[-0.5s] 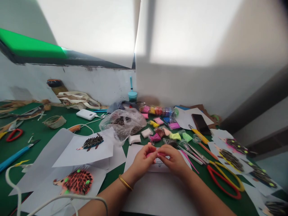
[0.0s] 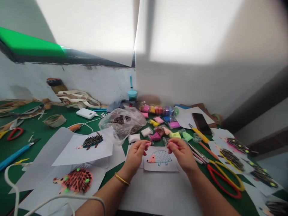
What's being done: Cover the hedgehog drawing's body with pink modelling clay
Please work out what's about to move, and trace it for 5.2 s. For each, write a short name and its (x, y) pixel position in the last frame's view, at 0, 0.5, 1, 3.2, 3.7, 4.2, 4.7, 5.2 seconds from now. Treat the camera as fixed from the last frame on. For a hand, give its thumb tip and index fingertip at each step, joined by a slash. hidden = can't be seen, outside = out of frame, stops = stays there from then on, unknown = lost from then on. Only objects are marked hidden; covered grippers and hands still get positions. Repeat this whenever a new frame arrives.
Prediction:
pink modelling clay piece: (170, 145) (173, 142) (167, 144) hidden hidden hidden (160, 159) (159, 154)
small oblong pink clay lump: (147, 145) (136, 141) (141, 139) stops
left hand: (147, 143)/(149, 145) (141, 138)/(141, 136) (144, 141)/(145, 139) (158, 147)/(170, 141) (150, 141)/(168, 139) (155, 145)/(157, 135) (157, 144)/(171, 146) (160, 150)/(163, 146)
right hand: (169, 145)/(167, 142) (172, 140)/(169, 142) (166, 143)/(163, 138) (152, 191)/(144, 153) (148, 192)/(142, 157) (150, 199)/(142, 161) (154, 164)/(152, 142) (158, 159)/(156, 148)

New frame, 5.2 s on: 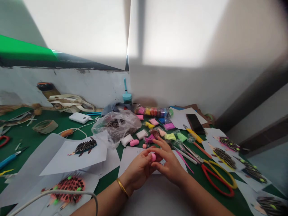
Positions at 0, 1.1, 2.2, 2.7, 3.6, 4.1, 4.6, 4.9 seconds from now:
left hand: (154, 153)/(157, 148) (154, 160)/(155, 151) (153, 158)/(151, 147) (154, 158)/(153, 149) (153, 156)/(154, 156) (153, 157)/(153, 154) (153, 157)/(153, 151) (154, 157)/(154, 160)
right hand: (153, 162)/(151, 151) (153, 159)/(150, 156) (152, 158)/(149, 159) (152, 158)/(149, 160) (151, 161)/(149, 160) (152, 160)/(148, 161) (152, 160)/(150, 162) (151, 162)/(151, 164)

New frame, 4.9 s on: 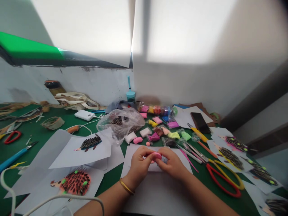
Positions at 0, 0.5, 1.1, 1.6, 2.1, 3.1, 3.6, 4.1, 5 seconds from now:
pink modelling clay piece: (157, 156) (156, 156) (157, 157) (156, 156) (159, 154) (164, 179) (159, 169) (159, 172) (161, 174)
left hand: (158, 154)/(158, 157) (156, 154)/(158, 154) (158, 157)/(158, 152) (157, 157)/(158, 151) (152, 152)/(154, 145) (157, 171)/(159, 168) (158, 169)/(159, 166) (160, 173)/(160, 160) (162, 177)/(163, 167)
right hand: (155, 159)/(155, 161) (154, 157)/(152, 158) (156, 159)/(153, 157) (156, 160)/(153, 156) (160, 155)/(156, 153) (167, 183)/(162, 178) (157, 172)/(154, 172) (159, 174)/(156, 174) (158, 176)/(156, 176)

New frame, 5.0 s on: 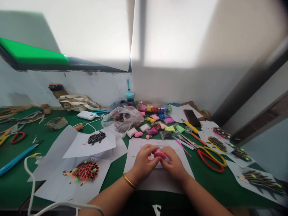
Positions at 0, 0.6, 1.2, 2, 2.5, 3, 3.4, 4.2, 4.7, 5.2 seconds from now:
pink modelling clay piece: (160, 155) (159, 155) (158, 155) (158, 155) (158, 155) (157, 157) (155, 153) (159, 165) (155, 158) (157, 152)
left hand: (161, 156)/(161, 149) (159, 154)/(160, 156) (159, 156)/(161, 157) (159, 155)/(161, 155) (160, 156)/(161, 155) (160, 159)/(159, 145) (159, 151)/(161, 143) (161, 150)/(170, 147) (149, 142)/(156, 138) (155, 149)/(156, 150)
right hand: (158, 157)/(156, 158) (158, 157)/(157, 159) (159, 156)/(158, 160) (158, 157)/(156, 160) (158, 157)/(157, 160) (159, 159)/(156, 159) (164, 156)/(164, 143) (158, 173)/(156, 140) (157, 156)/(154, 154) (156, 154)/(156, 148)

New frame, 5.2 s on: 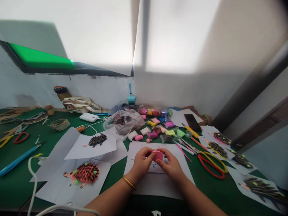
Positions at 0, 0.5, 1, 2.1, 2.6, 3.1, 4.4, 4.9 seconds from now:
pink modelling clay piece: (158, 156) (159, 156) (159, 157) (160, 162) (159, 163) (160, 161) (159, 159) (158, 159)
left hand: (156, 153)/(156, 154) (156, 153)/(156, 152) (157, 155)/(156, 157) (159, 160)/(162, 154) (157, 158)/(158, 160) (159, 159)/(159, 157) (157, 157)/(160, 154) (157, 157)/(159, 150)
right hand: (156, 158)/(156, 151) (160, 157)/(157, 157) (160, 158)/(157, 158) (159, 161)/(157, 162) (159, 160)/(159, 163) (160, 159)/(159, 163) (161, 157)/(158, 155) (161, 156)/(158, 156)

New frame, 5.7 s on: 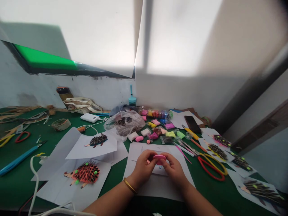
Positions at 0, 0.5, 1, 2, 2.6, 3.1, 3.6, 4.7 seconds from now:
right hand: (161, 159)/(158, 155) (161, 158)/(159, 157) (161, 158)/(160, 161) (160, 159)/(158, 160) (158, 161)/(156, 162) (157, 162)/(154, 164) (160, 159)/(157, 162) (161, 159)/(158, 158)

